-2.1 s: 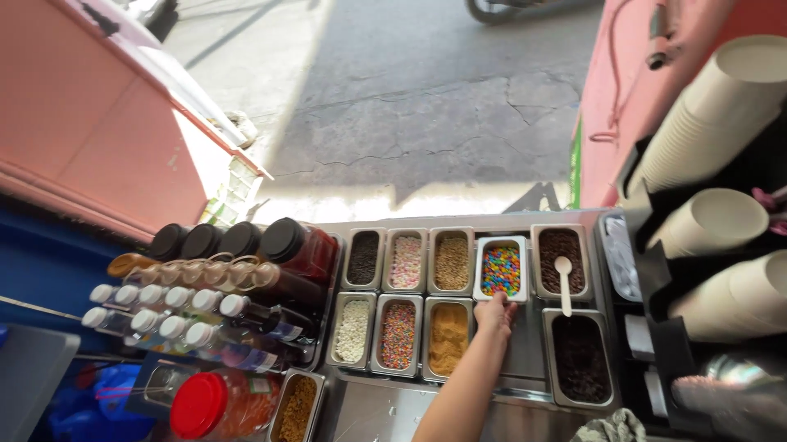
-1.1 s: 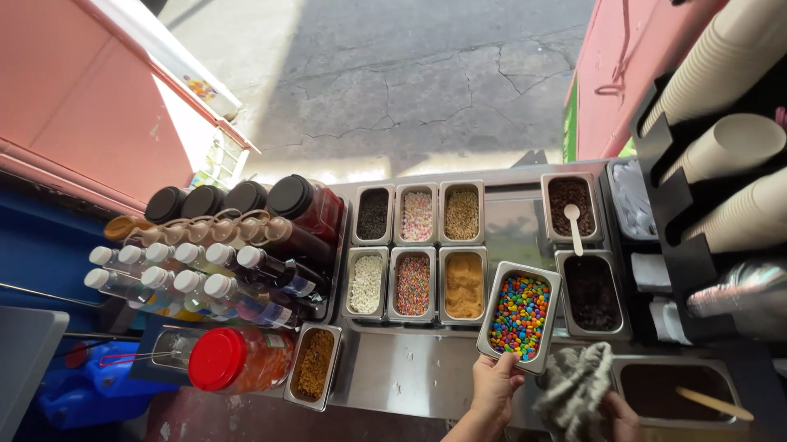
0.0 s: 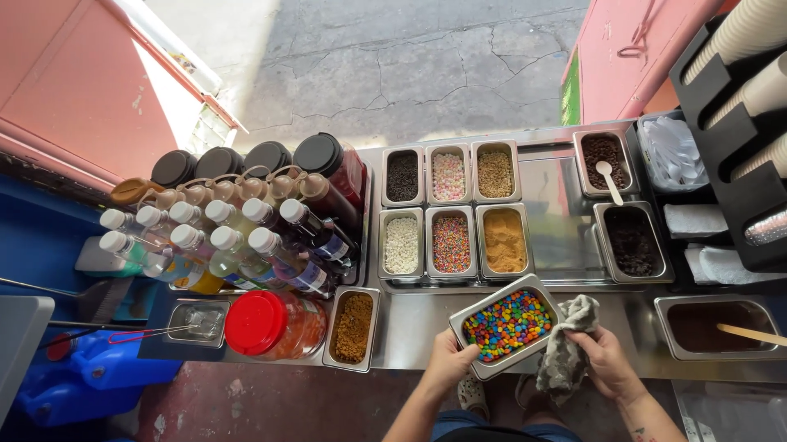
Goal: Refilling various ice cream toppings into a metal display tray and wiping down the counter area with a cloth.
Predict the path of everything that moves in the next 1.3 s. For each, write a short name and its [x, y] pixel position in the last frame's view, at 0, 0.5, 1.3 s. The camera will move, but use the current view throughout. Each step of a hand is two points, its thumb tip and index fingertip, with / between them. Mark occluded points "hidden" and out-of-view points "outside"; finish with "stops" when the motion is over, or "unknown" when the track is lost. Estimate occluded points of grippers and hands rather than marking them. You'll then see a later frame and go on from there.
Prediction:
metal pan of colorful candies: [507, 325] [515, 368] [550, 404]
gray striped cloth: [567, 347] [577, 350] [573, 368]
left hand: [477, 351]/[486, 336] [470, 371]/[474, 369] [504, 383]/[511, 383]
right hand: [569, 333]/[564, 326] [564, 344]/[556, 344] [547, 367]/[545, 366]

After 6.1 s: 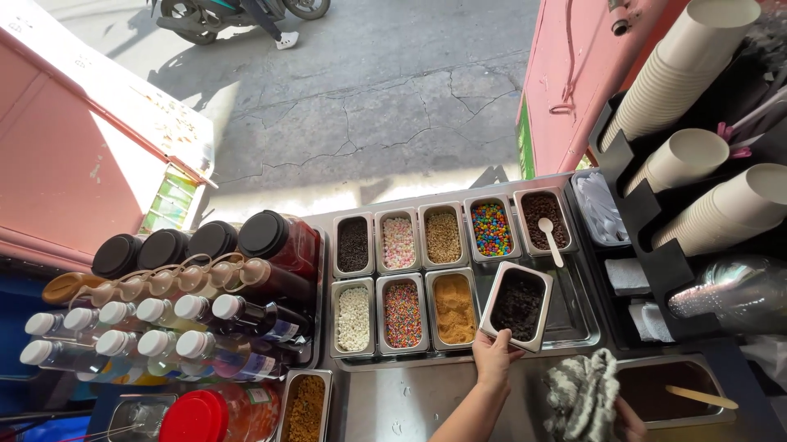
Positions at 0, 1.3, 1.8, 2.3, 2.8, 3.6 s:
metal pan of black cookie crumbs: [518, 306] [512, 405] outside outside [519, 370] [510, 298]
gray striped cloth: [582, 395] [558, 368] [511, 398] [533, 402] [606, 404] [641, 414]
left hand: [508, 331]/[503, 323] [463, 404]/[455, 397] [480, 424]/[481, 415] [473, 415]/[467, 411] [480, 377]/[470, 377] [512, 325]/[505, 329]
right hand: [600, 406]/[613, 394] [544, 363]/[532, 350] [482, 395]/[484, 394] [499, 398]/[506, 397] [603, 389]/[591, 377] [655, 423]/[643, 410]

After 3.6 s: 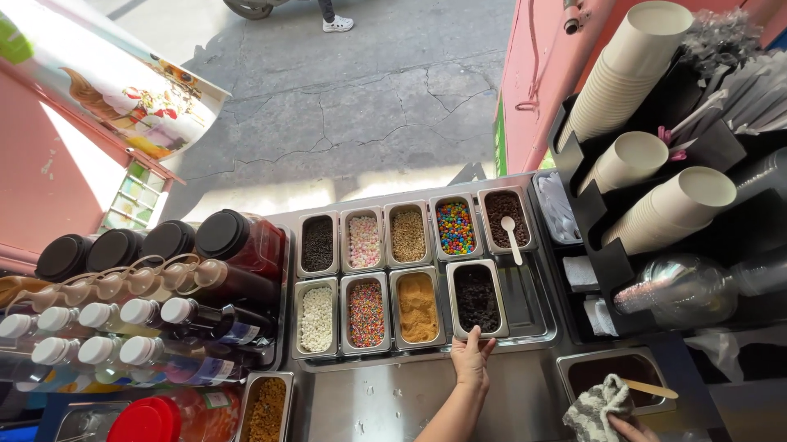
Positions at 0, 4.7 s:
metal pan of chocolate chips: [505, 219] [520, 340]
gray striped cloth: [599, 409] [547, 405]
left hand: [477, 325]/[471, 328] [507, 378]/[505, 382]
right hand: [611, 417]/[601, 405] [549, 404]/[557, 381]

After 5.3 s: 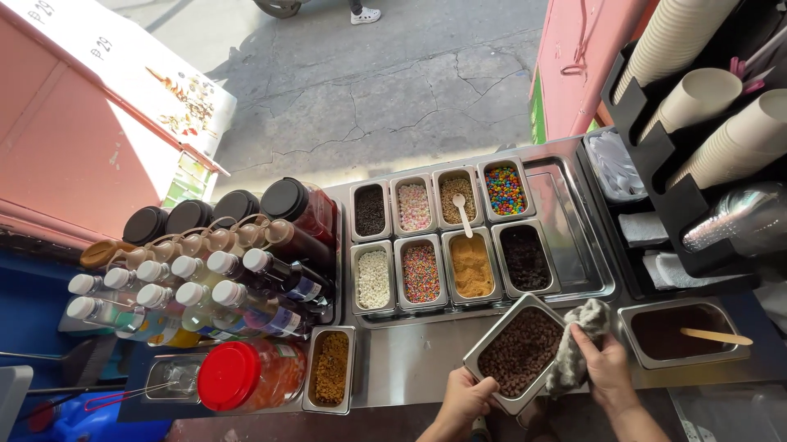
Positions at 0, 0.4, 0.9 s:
metal pan of chocolate chips: [520, 352] [499, 390] [504, 401]
gray striped cloth: [577, 346] [545, 359] [474, 362]
left hand: [494, 387]/[490, 387] [451, 395]/[445, 394] [453, 389]/[453, 381]
right hand: [571, 332]/[574, 322] [529, 354]/[521, 347] [449, 365]/[450, 360]

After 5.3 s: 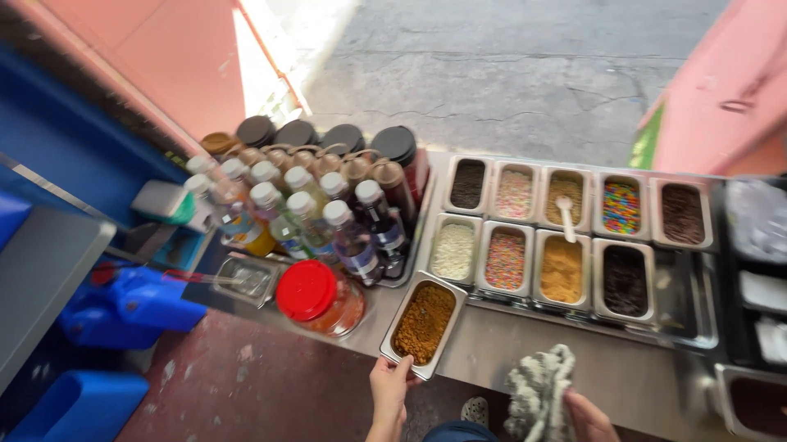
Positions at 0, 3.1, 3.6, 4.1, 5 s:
metal pan of coarse golden-brown crumbs: [423, 323] [678, 301] stops
gray striped cloth: [540, 393] hidden outside [595, 379] [409, 339]
left hand: [411, 357]/[404, 363] [677, 332]/[657, 337] [629, 357]/[631, 361] [405, 399]/[409, 401] outside

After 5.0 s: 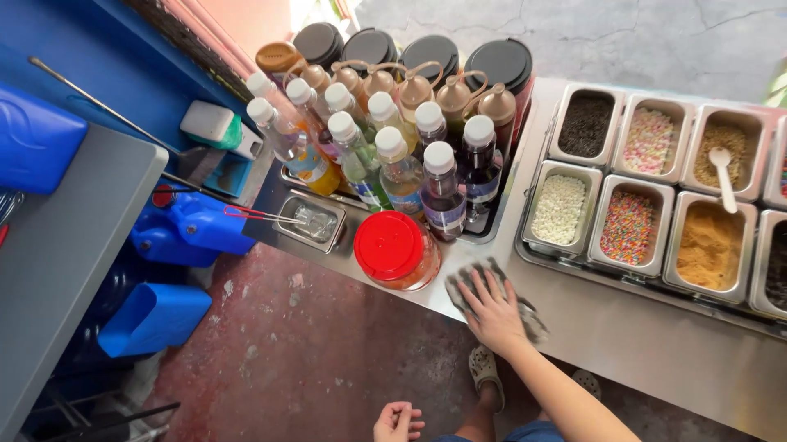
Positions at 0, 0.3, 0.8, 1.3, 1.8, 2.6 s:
gray striped cloth: [496, 302] [618, 345] [717, 366] [535, 301] [700, 346] [486, 305]
left hand: [407, 402]/[413, 407] [426, 385]/[431, 391] [440, 377]/[442, 382] unknown
right hand: [466, 311]/[462, 281] [587, 351]/[582, 313] [695, 344]/[730, 340] [504, 304]/[500, 276] [673, 358]/[665, 313] [465, 326]/[447, 310]

